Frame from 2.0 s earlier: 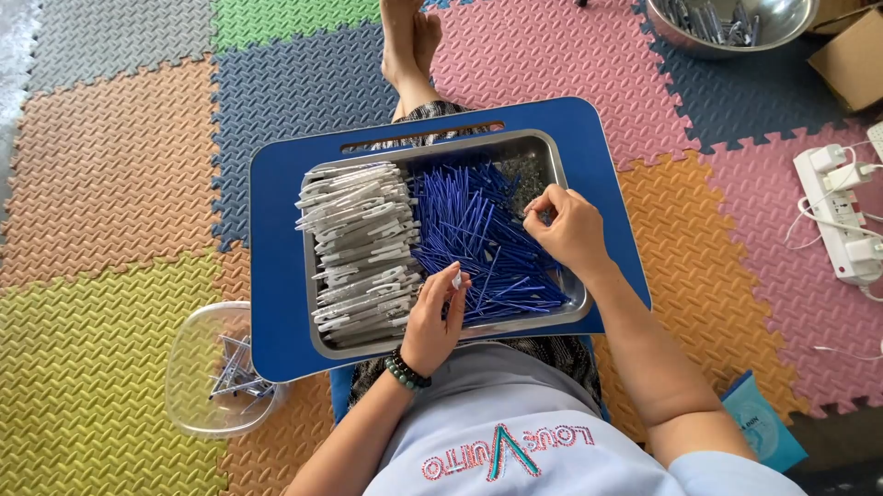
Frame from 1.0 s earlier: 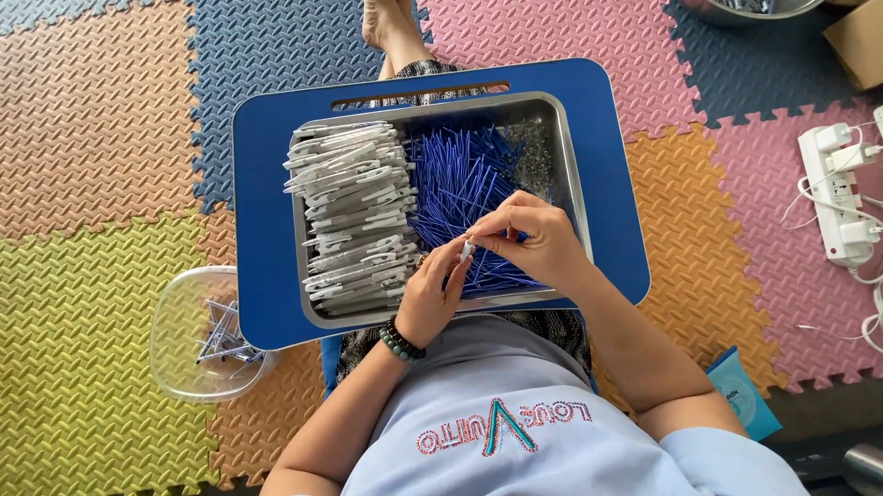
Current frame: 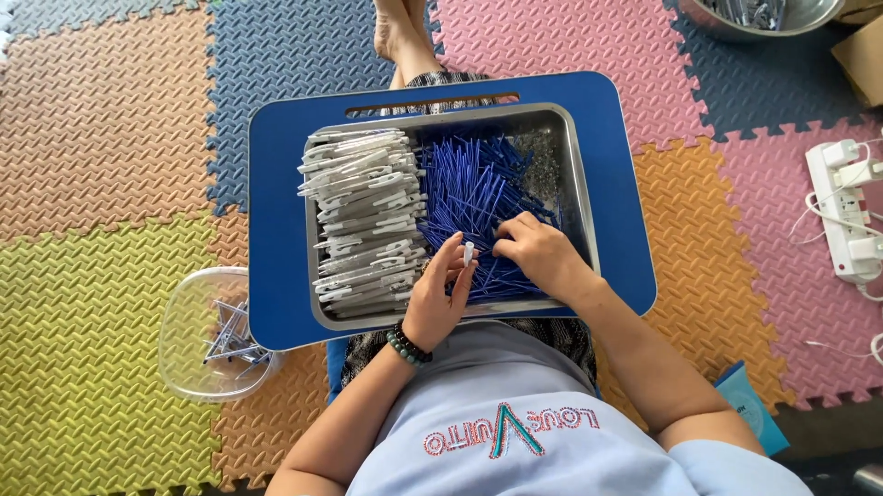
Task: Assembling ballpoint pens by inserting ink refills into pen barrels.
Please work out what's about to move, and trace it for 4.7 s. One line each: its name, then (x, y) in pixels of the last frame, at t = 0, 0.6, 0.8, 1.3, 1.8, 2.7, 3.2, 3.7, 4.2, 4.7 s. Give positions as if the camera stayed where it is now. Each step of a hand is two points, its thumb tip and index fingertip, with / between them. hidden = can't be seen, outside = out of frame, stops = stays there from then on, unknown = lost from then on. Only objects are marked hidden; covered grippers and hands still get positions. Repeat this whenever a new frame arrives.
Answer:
dark blue pen plunger: hidden hidden hidden hidden hidden hidden hidden (508, 216) (491, 207) (495, 212)
left hand: (469, 269)/(455, 231) (475, 272)/(477, 237) (477, 271)/(475, 238) (475, 272)/(475, 241) (473, 274)/(471, 244) (469, 273)/(471, 242) (468, 274)/(469, 242) (477, 272)/(474, 238) (473, 261)/(476, 233) (473, 264)/(478, 232)
right hand: (500, 245)/(502, 250) (492, 231)/(494, 216) (484, 240)/(483, 224) (486, 244)/(485, 229) (484, 248)/(483, 218) (535, 243)/(533, 238) (515, 251)/(506, 218) (506, 241)/(505, 195) (485, 224)/(495, 188) (497, 213)/(498, 190)

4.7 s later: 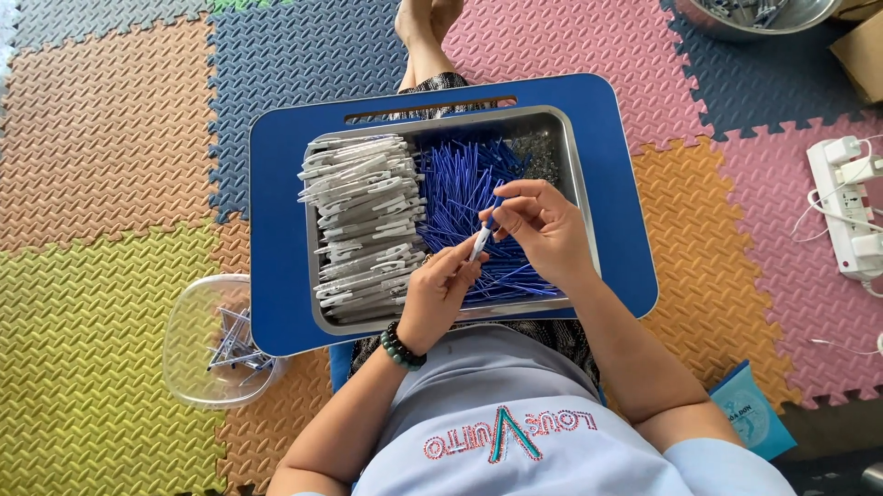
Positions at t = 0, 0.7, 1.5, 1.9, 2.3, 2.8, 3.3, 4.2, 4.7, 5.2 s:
white and grey pen barrel: (477, 248) (470, 275) (473, 276) (476, 281) (475, 280) (474, 282) (475, 284) (477, 289) (476, 287) (467, 282)
left hand: (473, 264)/(478, 232) (472, 276)/(476, 252) (466, 283)/(473, 270) (468, 285)/(478, 276) (470, 287)/(476, 276) (469, 286)/(479, 278) (472, 296)/(477, 284) (473, 300)/(478, 286) (471, 298)/(478, 290) (465, 289)/(471, 260)
right hand: (496, 213)/(497, 191) (491, 224)/(492, 224) (499, 221)/(497, 226) (501, 223)/(498, 228) (499, 222)/(496, 229) (501, 223)/(494, 227) (499, 229)/(499, 238) (497, 217)/(513, 258) (498, 223)/(501, 253) (500, 219)/(488, 200)

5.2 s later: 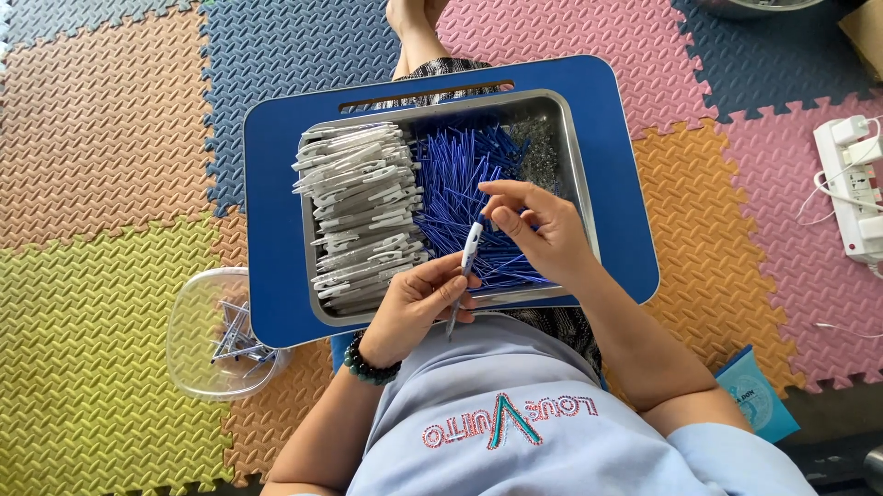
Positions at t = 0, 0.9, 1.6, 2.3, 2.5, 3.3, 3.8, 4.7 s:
white and grey pen barrel: (464, 274) (293, 238) hidden hidden hidden hidden hidden hidden
left hand: (461, 281)/(467, 253) (296, 254)/(293, 239) (228, 270)/(208, 255) (375, 198)/(380, 181) (377, 197)/(380, 186) (476, 264)/(472, 233) (479, 272)/(477, 239) (462, 260)/(458, 231)
right hand: (495, 210)/(483, 191) (523, 189)/(525, 189) (517, 186)/(512, 171) (527, 192)/(525, 189) (527, 190)/(525, 187) (476, 245)/(477, 236) (478, 254)/(479, 248) (523, 203)/(527, 202)

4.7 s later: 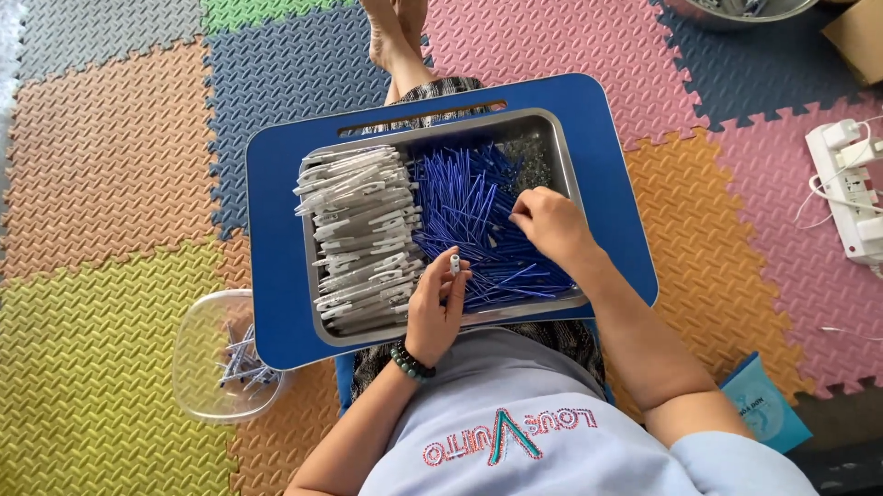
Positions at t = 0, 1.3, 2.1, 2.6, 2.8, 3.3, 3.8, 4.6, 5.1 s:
white and grey pen barrel: (454, 265) (457, 267) (466, 258) (468, 261) (466, 261) (469, 271) (465, 276) (456, 280) (217, 344)
dark blue pen plunger: hidden hidden (476, 221) (482, 223) (481, 223) (493, 222) (487, 230) (478, 240) hidden
left hand: (458, 275)/(452, 246) (460, 279)/(443, 242) (464, 274)/(464, 243) (464, 281)/(466, 250) (463, 282)/(465, 251) (460, 299)/(465, 274) (459, 297)/(463, 275) (448, 301)/(453, 284) (213, 369)/(207, 362)
right hand: (518, 217)/(521, 216) (488, 244)/(475, 210) (475, 234)/(472, 204) (482, 234)/(478, 207) (482, 235)/(478, 208) (491, 221)/(492, 207) (490, 226)/(483, 230) (489, 235)/(478, 229) (541, 198)/(539, 196)

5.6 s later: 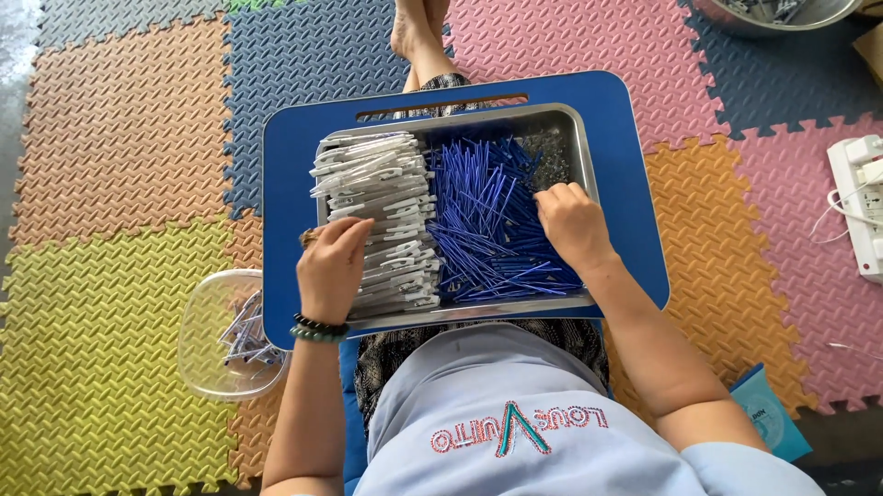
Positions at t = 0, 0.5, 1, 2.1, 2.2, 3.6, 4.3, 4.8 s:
white and grey pen barrel: hidden (365, 208) (440, 258) (477, 256) (474, 253) (473, 256) stops
left hand: (363, 233)/(371, 223) (351, 216)/(348, 210) (446, 254)/(441, 241) (477, 264)/(477, 241) (475, 264)/(476, 235) (475, 271)/(468, 235) stops
right hand: (540, 202)/(542, 205) (539, 198)/(544, 200) (537, 192)/(540, 186) (481, 253)/(478, 248) (504, 224)/(498, 222) (483, 231)/(481, 212) (487, 245)/(476, 221) (535, 232)/(534, 224)

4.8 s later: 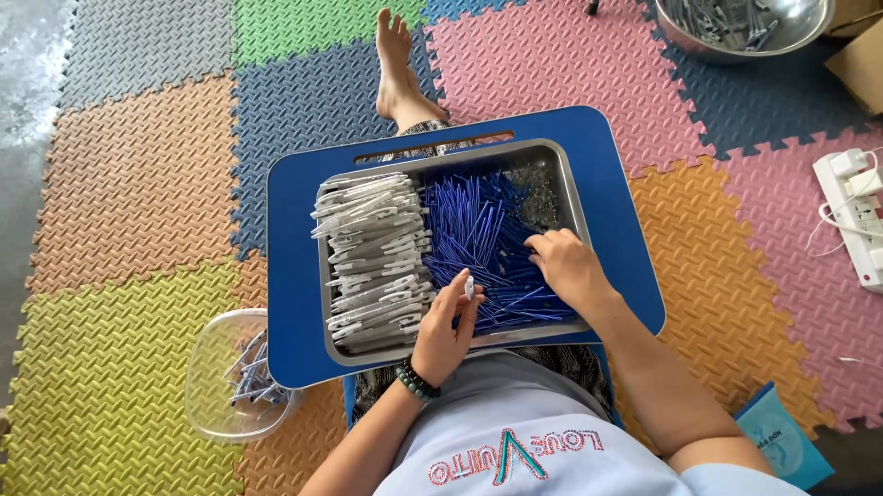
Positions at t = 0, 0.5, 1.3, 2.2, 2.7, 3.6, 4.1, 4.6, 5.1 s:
white and grey pen barrel: (469, 288) (478, 289) (480, 294) (498, 275) (495, 287) (480, 277) (478, 284) (477, 290) (275, 253)
dark blue pen plunger: hidden (497, 253) (478, 271) (512, 236) (514, 246) hidden hidden hidden hidden
left hand: (472, 301)/(463, 266) (480, 305)/(472, 269) (483, 305)/(478, 278) (491, 292)/(498, 268) (486, 304)/(496, 277) (468, 298)/(476, 281) (469, 300)/(476, 286) (468, 306)/(474, 292) (294, 289)/(282, 274)
right hand: (532, 257)/(531, 249) (496, 268)/(487, 232) (478, 281)/(471, 254) (506, 250)/(507, 215) (511, 255)/(507, 230) (509, 214)/(498, 222) (504, 222)/(495, 230) (501, 229)/(493, 237) (540, 201)/(538, 181)

